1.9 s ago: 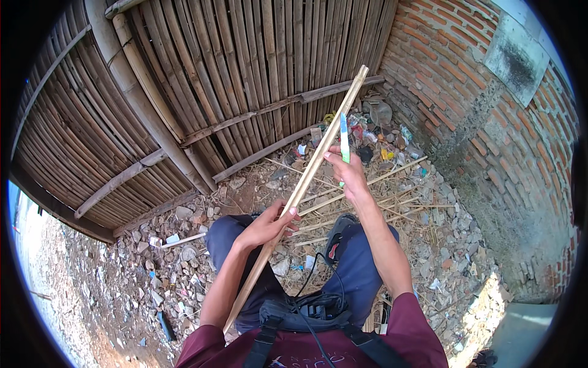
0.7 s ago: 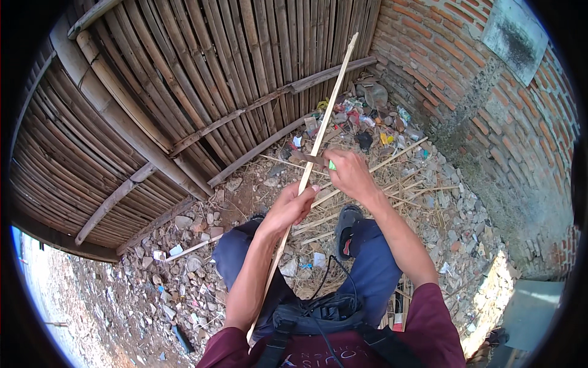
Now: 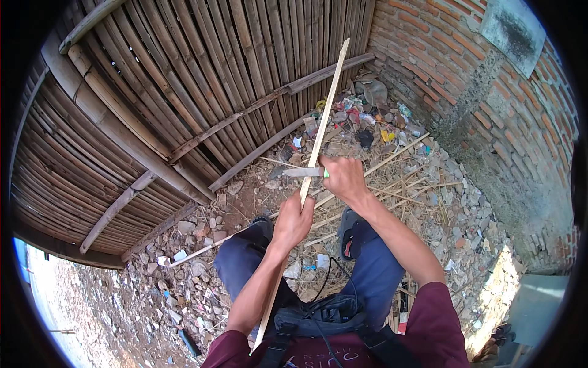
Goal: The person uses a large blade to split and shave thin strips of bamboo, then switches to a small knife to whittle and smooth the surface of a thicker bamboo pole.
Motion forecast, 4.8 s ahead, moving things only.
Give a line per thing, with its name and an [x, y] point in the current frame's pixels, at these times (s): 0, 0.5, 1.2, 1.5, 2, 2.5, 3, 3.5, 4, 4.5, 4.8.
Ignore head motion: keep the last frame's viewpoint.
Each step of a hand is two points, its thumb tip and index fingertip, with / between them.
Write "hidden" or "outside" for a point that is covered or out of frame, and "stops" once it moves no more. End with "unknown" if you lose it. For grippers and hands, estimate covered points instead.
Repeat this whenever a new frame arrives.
long pale bamboo slat: [303, 195] [312, 201] [323, 205] [322, 220] [305, 233] [319, 223] [323, 221] [316, 215] [309, 210] stops
small green-handled knife: [317, 172] [341, 148] [360, 138] [377, 133] [387, 149] [381, 137] [384, 141] [371, 139] [337, 164] [332, 168] [334, 170]
left hand: [308, 198]/[305, 201] [320, 205]/[314, 207] [322, 223]/[315, 230] [314, 250]/[308, 255] [299, 260]/[295, 272] [302, 236]/[303, 262] [319, 237]/[314, 250] [326, 193]/[328, 203] [316, 187]/[321, 199] [321, 188]/[320, 199] [322, 190]/[317, 200]
right hand: [330, 171]/[327, 166] [354, 154]/[347, 146] [370, 145]/[363, 136] [382, 139]/[377, 131] [379, 144]/[372, 145] [367, 137]/[354, 132] [366, 143]/[356, 134] [354, 142]/[345, 136] [343, 167]/[339, 166] [337, 170]/[333, 165] [340, 173]/[333, 165]

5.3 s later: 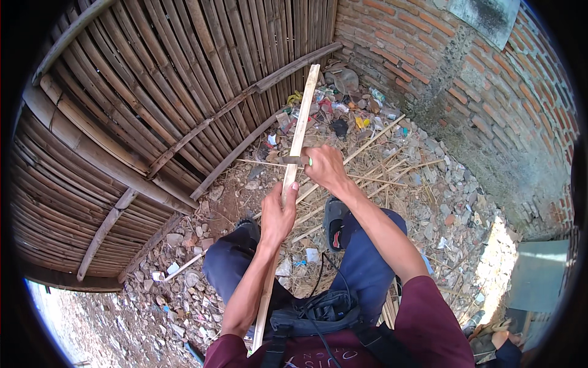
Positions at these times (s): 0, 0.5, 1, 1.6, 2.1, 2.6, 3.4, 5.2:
long pale bamboo slat: [284, 204] [283, 208] [286, 214] [290, 223] [299, 238] [293, 234] [261, 229] [209, 32]
small green-handled knife: [304, 161] [309, 144] [312, 149] [330, 124] [347, 133] [331, 128] [366, 121] [352, 143]
left hand: [294, 184]/[290, 195] [293, 188]/[288, 197] [297, 195]/[289, 201] [299, 223]/[287, 231] [305, 238]/[299, 250] [298, 234]/[293, 251] [267, 234]/[256, 242] [267, 139]/[237, 111]
right hand: [310, 161]/[307, 160] [316, 147]/[312, 145] [317, 148]/[314, 145] [338, 131]/[336, 129] [347, 133]/[345, 129] [342, 135]/[343, 133] [358, 116]/[353, 107] [330, 143]/[328, 156]

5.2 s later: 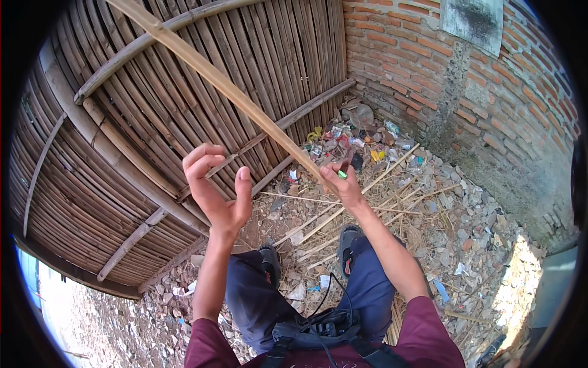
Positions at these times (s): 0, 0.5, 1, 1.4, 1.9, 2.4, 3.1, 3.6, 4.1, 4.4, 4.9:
long pale bamboo slat: [225, 86] [226, 90] [238, 117] [287, 112] [303, 129] [302, 139] [308, 147] [310, 157] [325, 162] [329, 163] [307, 139]
small green-handled knife: [344, 171] [319, 184] [340, 162] [346, 154] [333, 172] [313, 185] [310, 194] [322, 167] [333, 163] [337, 165] [324, 178]
left hand: [257, 164]/[236, 147] [301, 184]/[291, 170] [266, 187]/[263, 184] [283, 197]/[279, 192] [303, 204]/[297, 202] [307, 206]/[297, 204] [302, 207]/[296, 199] [303, 209]/[297, 203] [315, 221]/[298, 213] [313, 228]/[300, 224] [308, 205]/[299, 203]
right hand: [323, 171]/[324, 183] [302, 180]/[295, 181] [328, 165]/[323, 152] [337, 159]/[331, 146] [325, 171]/[321, 156] [316, 185]/[309, 180] [315, 194]/[310, 189] [308, 169]/[303, 169] [317, 167]/[313, 164] [321, 166]/[316, 165] [322, 182]/[317, 177]

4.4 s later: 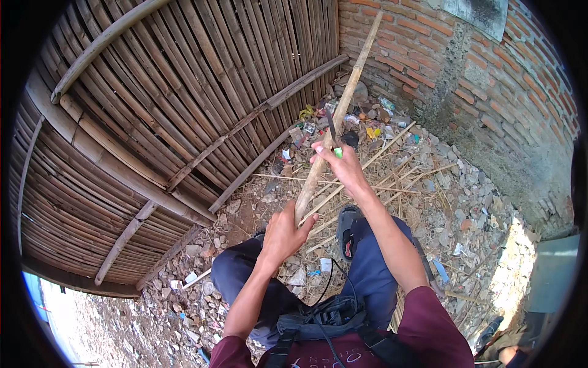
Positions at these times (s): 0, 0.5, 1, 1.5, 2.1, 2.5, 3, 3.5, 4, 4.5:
long pale bamboo slat: [328, 144] [303, 118] [309, 125] [308, 123] [325, 118] [326, 113] [346, 106] [370, 115] [364, 122] [346, 130]
small green-handled knife: [336, 145] [323, 161] [308, 179] [311, 173] [318, 168] [319, 165] [357, 127] [364, 138] [374, 128] [359, 124]
left hand: [314, 216]/[299, 212] [308, 191]/[297, 189] [304, 197]/[297, 194] [301, 198]/[296, 197] [302, 204]/[297, 201] [303, 205]/[297, 200] [312, 228]/[307, 227] [315, 237]/[311, 234] [308, 249]/[304, 247] [299, 251]/[296, 249]
right hand: [319, 148]/[313, 146] [320, 165]/[315, 160] [314, 181]/[307, 172] [314, 170]/[313, 165] [318, 165]/[320, 161] [314, 158]/[317, 153] [358, 129]/[354, 119] [361, 131]/[364, 133] [375, 125]/[374, 122] [353, 138]/[342, 130]

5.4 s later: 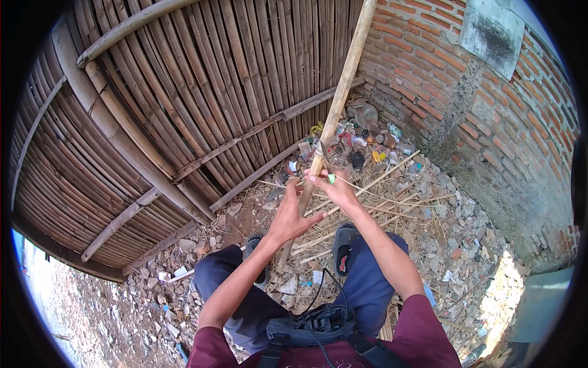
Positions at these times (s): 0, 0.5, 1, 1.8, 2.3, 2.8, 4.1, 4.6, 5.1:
long pale bamboo slat: [331, 127] [326, 122] [344, 131] [336, 142] [333, 141] [337, 140] [327, 148] [287, 149] [285, 146]
small green-handled knife: [329, 172] [325, 189] [329, 178] [327, 173] [338, 159] [345, 155] hidden [380, 107] [348, 213]
thin bamboo shaving: [367, 192] [341, 254] [319, 192] [314, 193] [370, 221] [333, 230] [359, 204] [300, 268] [300, 268]
left hand: [321, 214]/[296, 181] [315, 198]/[316, 190] [314, 197]/[312, 193] [310, 200]/[306, 202] [308, 199]/[305, 203] [310, 201]/[306, 203] [293, 217]/[288, 219] [276, 196]/[278, 210] [278, 192]/[279, 204]
right hand: [311, 179]/[307, 173] [315, 195]/[309, 179] [339, 179]/[333, 172] [337, 171]/[336, 168] [348, 162]/[346, 160] [354, 151]/[352, 146] [433, 79]/[435, 82] [375, 112]/[365, 113] [339, 221]/[333, 230]

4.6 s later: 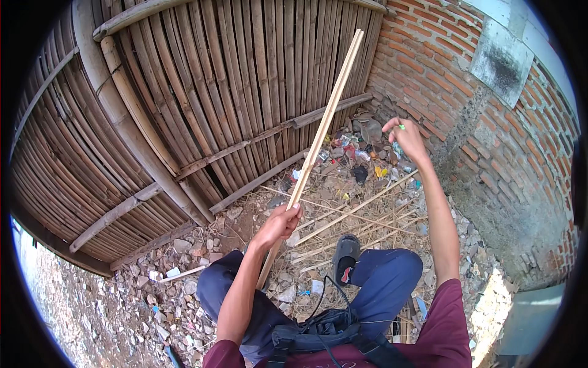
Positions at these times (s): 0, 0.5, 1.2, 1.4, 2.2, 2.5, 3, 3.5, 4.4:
long pale bamboo slat: [311, 158] [310, 155] [312, 152] [310, 152] [311, 152] [309, 151] [314, 153] [324, 158] [347, 164]
small green-handled knife: [401, 127] [365, 225] [387, 268] [390, 276] [371, 271] [393, 241] [424, 175] [366, 175] [348, 185]
thin bamboo shaving: [372, 321] [372, 321] [372, 321] [372, 321] [366, 293] [373, 271] hidden hidden hidden
left hand: [297, 204]/[298, 218] [298, 201]/[299, 213] [299, 199]/[297, 213] [297, 199]/[295, 213] [299, 198]/[296, 214] [298, 198]/[296, 213] [302, 200]/[300, 213] [310, 201]/[306, 217] [327, 208]/[320, 215]
right hand: [396, 131]/[386, 131] [358, 233]/[350, 241] [390, 293]/[377, 293] [401, 304]/[364, 298] [382, 284]/[378, 278] [395, 253]/[395, 248] [421, 177]/[422, 167] [359, 172]/[355, 171] [352, 184]/[350, 180]

